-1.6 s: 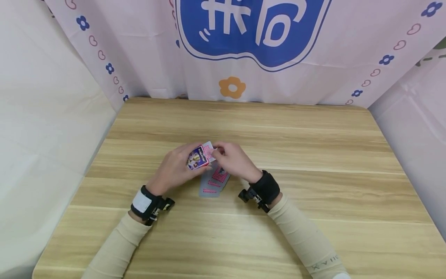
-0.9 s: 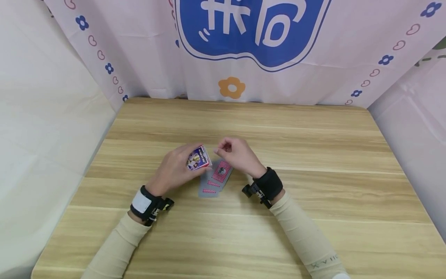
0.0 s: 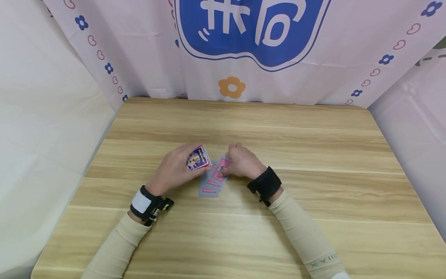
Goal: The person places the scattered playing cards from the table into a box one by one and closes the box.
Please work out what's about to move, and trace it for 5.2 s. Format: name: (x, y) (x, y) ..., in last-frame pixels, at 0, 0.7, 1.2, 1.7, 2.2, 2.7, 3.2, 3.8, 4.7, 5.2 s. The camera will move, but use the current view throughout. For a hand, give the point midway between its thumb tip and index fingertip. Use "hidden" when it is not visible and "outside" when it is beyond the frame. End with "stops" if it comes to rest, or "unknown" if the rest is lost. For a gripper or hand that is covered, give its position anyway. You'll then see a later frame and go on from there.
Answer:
pink-backed playing card: (222, 169) (223, 156) (221, 146) (215, 147) (210, 151) hidden hidden hidden hidden hidden
pink-backed playing card: (216, 177) (216, 177) (216, 177) (216, 177) (216, 177) (216, 177) (216, 177) (220, 174) (223, 148) (216, 146)
right hand: (220, 168) (219, 144) (217, 133) (215, 139) (212, 144) (203, 155) (211, 163) (216, 170) (218, 137) (214, 141)

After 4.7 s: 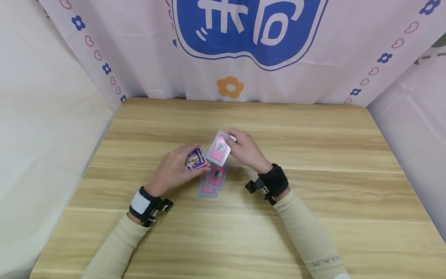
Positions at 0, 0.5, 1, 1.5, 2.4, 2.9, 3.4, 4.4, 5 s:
pink-backed playing card: (221, 148) (213, 147) (208, 152) (207, 154) hidden hidden hidden hidden hidden
pink-backed playing card: (217, 175) (217, 175) (217, 175) (217, 175) (217, 175) (216, 174) (219, 170) (221, 148) (221, 149)
right hand: (217, 137) (213, 141) (206, 152) (206, 154) (208, 155) (212, 167) (215, 169) (215, 139) (214, 140)

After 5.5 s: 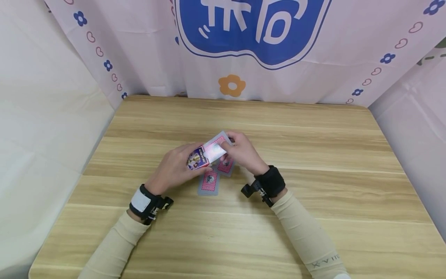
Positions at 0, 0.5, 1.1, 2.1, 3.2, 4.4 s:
pink-backed playing card: (226, 164) (226, 164) hidden (227, 162) (226, 147) (212, 151)
right hand: (212, 142) (213, 143) (202, 156) (221, 161) (219, 144) (205, 152)

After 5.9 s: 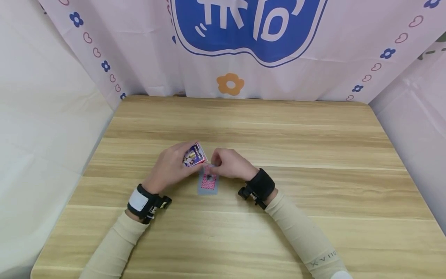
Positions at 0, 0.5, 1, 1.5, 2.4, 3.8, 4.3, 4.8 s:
pink-backed playing card: (209, 179) (211, 176) (212, 175) (218, 148) (215, 146) (209, 152) hidden hidden
right hand: (204, 167) (208, 173) (209, 171) (217, 138) (214, 140) (209, 149) (202, 155) (205, 172)

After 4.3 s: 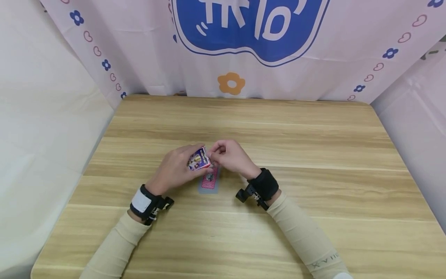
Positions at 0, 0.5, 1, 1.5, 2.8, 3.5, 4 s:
pink-backed playing card: (209, 179) (209, 177) (213, 168) (218, 146) (211, 148) hidden hidden
right hand: (203, 155) (206, 172) (209, 159) (214, 137) (207, 146) (203, 160) (206, 157)

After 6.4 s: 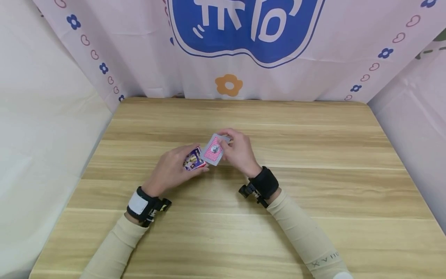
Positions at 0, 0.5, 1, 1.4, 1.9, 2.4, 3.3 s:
pink-backed playing card: (215, 150) (215, 149) (216, 147) (216, 147) (211, 145) (211, 147) (202, 152)
right hand: (212, 137) (212, 138) (214, 135) (213, 134) (210, 135) (208, 136) (199, 152)

